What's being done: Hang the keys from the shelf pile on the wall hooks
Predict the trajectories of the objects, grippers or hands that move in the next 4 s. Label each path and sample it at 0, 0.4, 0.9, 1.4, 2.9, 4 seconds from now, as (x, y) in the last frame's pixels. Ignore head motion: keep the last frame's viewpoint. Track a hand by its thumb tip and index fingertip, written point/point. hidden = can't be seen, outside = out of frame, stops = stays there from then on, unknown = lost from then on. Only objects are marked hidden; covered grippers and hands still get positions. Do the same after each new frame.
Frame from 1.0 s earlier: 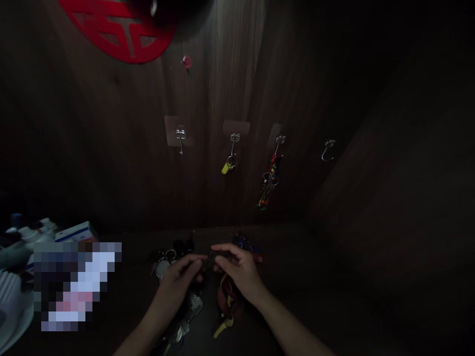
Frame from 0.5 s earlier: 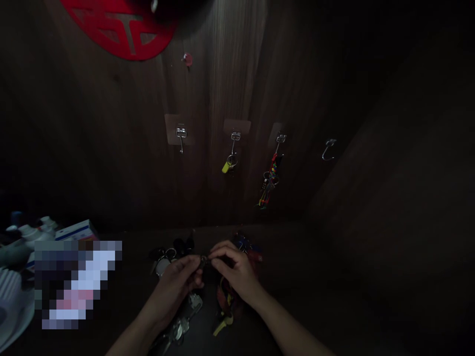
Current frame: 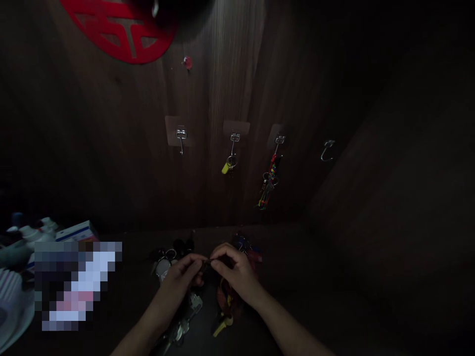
small dark key on a ring: (207, 264) (227, 238) (240, 166) (231, 169) stops
left hand: (205, 260)/(209, 260) (203, 266)/(207, 259) (205, 272)/(212, 270) (204, 272)/(211, 271) (197, 259)/(200, 264) (212, 272)/(212, 260)
right hand: (213, 260)/(212, 262) (231, 232)/(229, 234) (242, 154)/(240, 156) (235, 160)/(237, 164) (219, 263)/(211, 263) (212, 261)/(212, 260)

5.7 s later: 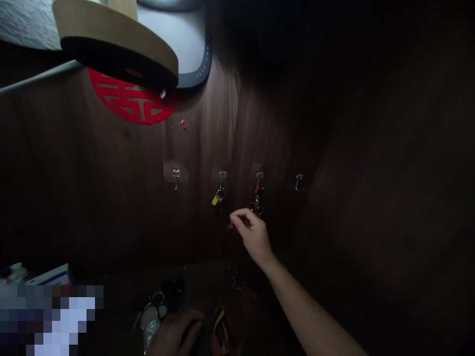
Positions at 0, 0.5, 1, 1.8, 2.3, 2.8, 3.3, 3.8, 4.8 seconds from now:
dark brass key on a ring: (230, 223) (222, 196) (221, 196) (220, 201) stops
square-headed silver keys: (184, 350) (184, 350) (184, 350) (184, 350) (184, 350) (196, 305) (201, 307) stops
right hand: (233, 216)/(232, 221) (223, 183)/(225, 188) (220, 199)/(221, 189) (219, 229)/(217, 222) outside (205, 320)/(200, 317) (203, 301)/(203, 307) (205, 296)/(206, 301) (205, 303)/(202, 308)

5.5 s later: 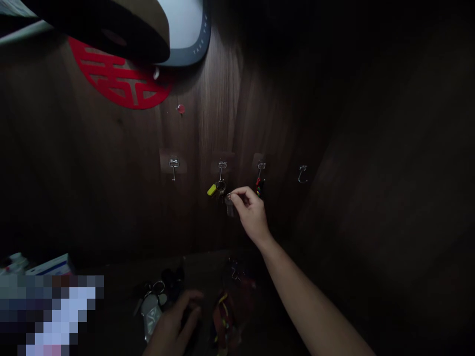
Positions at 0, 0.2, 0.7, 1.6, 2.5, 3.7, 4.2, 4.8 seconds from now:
square-headed silver keys: (229, 204) (226, 195) (223, 192) (220, 196) stops
bunch of round-headed silver keys: outside outside outside outside (192, 295) (188, 297) (190, 288) (190, 290)
left hand: (198, 308)/(204, 300) (197, 309)/(204, 300) (197, 310)/(204, 300) (171, 287)/(176, 283) (188, 302)/(193, 296) (185, 283)/(186, 287) (193, 291)/(195, 281) (190, 285)/(197, 289)
right hand: (233, 195)/(231, 197) (231, 183)/(229, 184) (224, 179)/(224, 181) (202, 293)/(198, 296) (201, 285)/(199, 294) (195, 292)/(195, 294) (204, 277)/(204, 279) (205, 283)/(200, 284)

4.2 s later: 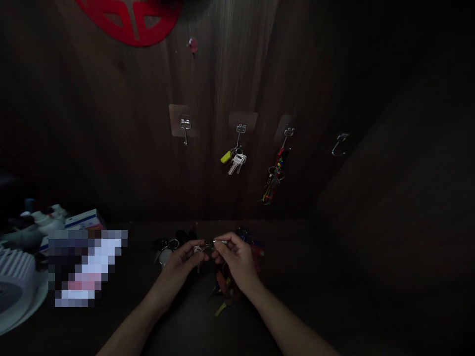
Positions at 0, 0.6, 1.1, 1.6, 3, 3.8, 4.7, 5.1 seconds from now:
bunch of round-headed silver keys: (202, 249) (202, 250) (208, 253) (229, 230) (234, 156) (230, 163) (236, 163) (236, 163)
left hand: (205, 251)/(207, 244) (202, 247)/(208, 250) (209, 254)/(208, 266) (206, 253)/(207, 250) (201, 250)/(202, 249) (201, 250)/(203, 250) (167, 233)/(169, 230) (162, 233)/(163, 229)
right hand: (215, 241)/(215, 243) (217, 246)/(212, 246) (219, 250)/(213, 253) (235, 225)/(233, 229) (244, 144)/(243, 148) (236, 156)/(240, 154) (234, 183)/(242, 174) (243, 232)/(237, 228)

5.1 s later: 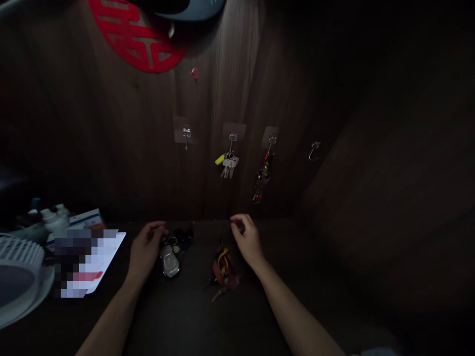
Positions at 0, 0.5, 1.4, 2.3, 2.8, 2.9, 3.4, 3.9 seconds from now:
brown key pouch with yellow cord and keys: (224, 270) (224, 270) (221, 270) (211, 265) stops
blue and red keychain bunch: hidden hidden (244, 238) (243, 243) (243, 252) (242, 253) (228, 240) (240, 227)
left hand: (164, 226)/(165, 224) (183, 237)/(185, 233) (205, 269)/(219, 269) (196, 262)/(207, 266) (199, 263)/(210, 264) (198, 260)/(211, 259) (199, 255)/(210, 254) (205, 252)/(210, 242)
right hand: (235, 225)/(231, 221) (241, 237)/(234, 238) (249, 234)/(243, 229) (237, 229)/(236, 219) (228, 237)/(221, 229) (225, 239)/(219, 234) (226, 234)/(221, 232) (210, 247)/(209, 244)

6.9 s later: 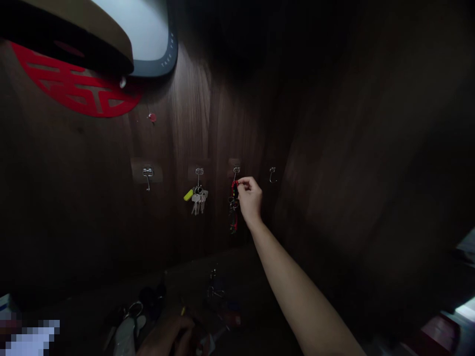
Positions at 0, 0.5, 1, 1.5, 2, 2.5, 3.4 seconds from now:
brown key pouch with yellow cord and keys: hidden hidden hidden (191, 338) (192, 323) (177, 322) (169, 330)
blue and red keychain bunch: (220, 300) (220, 300) (220, 300) (220, 300) (220, 300) (220, 300) (214, 287)
right hand: (240, 186)/(237, 184) (235, 184)/(233, 181) (236, 203)/(238, 195) (229, 246)/(223, 244) (224, 267)/(217, 269) (228, 279)/(224, 282) (212, 306)/(211, 306)

